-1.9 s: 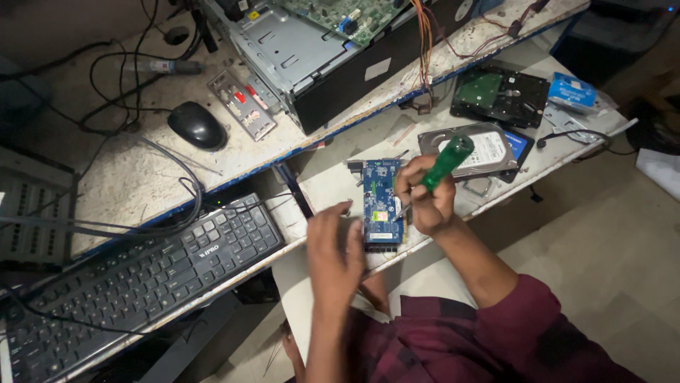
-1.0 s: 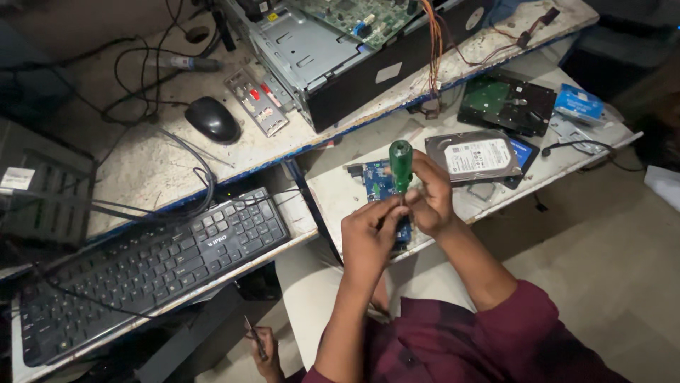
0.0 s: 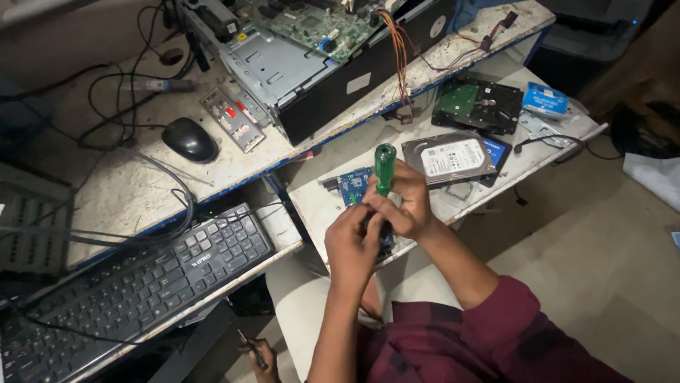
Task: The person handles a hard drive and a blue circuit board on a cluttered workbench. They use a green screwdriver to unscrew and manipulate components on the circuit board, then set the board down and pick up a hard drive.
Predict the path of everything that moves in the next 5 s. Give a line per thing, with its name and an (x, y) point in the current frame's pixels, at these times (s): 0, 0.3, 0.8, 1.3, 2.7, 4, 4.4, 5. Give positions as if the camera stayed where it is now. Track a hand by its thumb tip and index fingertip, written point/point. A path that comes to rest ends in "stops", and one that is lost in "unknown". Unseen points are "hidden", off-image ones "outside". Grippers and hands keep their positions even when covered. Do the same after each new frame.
green-handled screwdriver: (384, 172) (389, 182) (373, 175) (361, 170) (353, 172) (347, 178) stops
black hard drive with green circuit board: (477, 105) (477, 105) (477, 105) (474, 104) (514, 73) stops
small blue packet: (545, 101) (545, 101) (545, 101) hidden (561, 102) hidden hidden (619, 173)
right hand: (374, 199)/(371, 197) (372, 204)/(371, 204) (399, 192)/(380, 186) (480, 139)/(480, 75) (558, 120)/(576, 100) (576, 119)/(584, 105) (589, 111)/(604, 97) (637, 88)/(662, 77)

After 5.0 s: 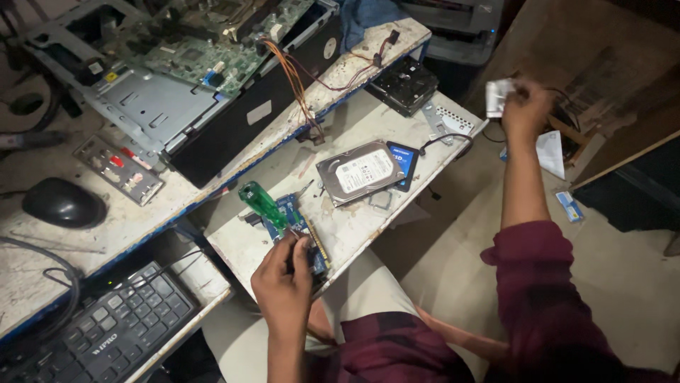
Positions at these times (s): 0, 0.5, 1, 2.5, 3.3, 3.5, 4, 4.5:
green-handled screwdriver: (267, 207) (265, 209) (270, 207) (283, 203) (281, 204) stops
silver hard drive with white label: (359, 171) (359, 171) (359, 171) (359, 171) (359, 117) (355, 114) (360, 122) (360, 122)
blue and black SSD: (402, 163) (402, 163) (402, 163) (402, 163) (402, 163) (402, 163) (398, 166) (405, 140)
short black cable: (449, 135) (449, 135) (449, 135) (457, 152) (466, 137) stops
right hand: (501, 85)/(517, 75) (439, 132)/(447, 119) (442, 121)/(455, 107) (434, 133)/(444, 107) (360, 138)/(376, 110) (351, 135)/(376, 118) (400, 172)/(409, 138) (416, 134)/(420, 122)

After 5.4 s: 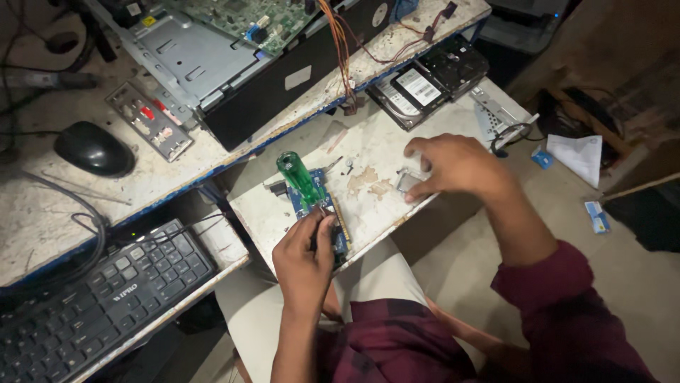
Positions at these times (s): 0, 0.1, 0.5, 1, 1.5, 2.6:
processor in clear plastic case: (408, 182) (406, 183) (447, 135) (457, 139) (356, 200) (391, 171)
right hand: (414, 198)/(412, 158) (408, 198)/(407, 164) (445, 130)/(446, 123) (458, 155)/(450, 124) (381, 202)/(366, 166) (411, 160)/(399, 140)

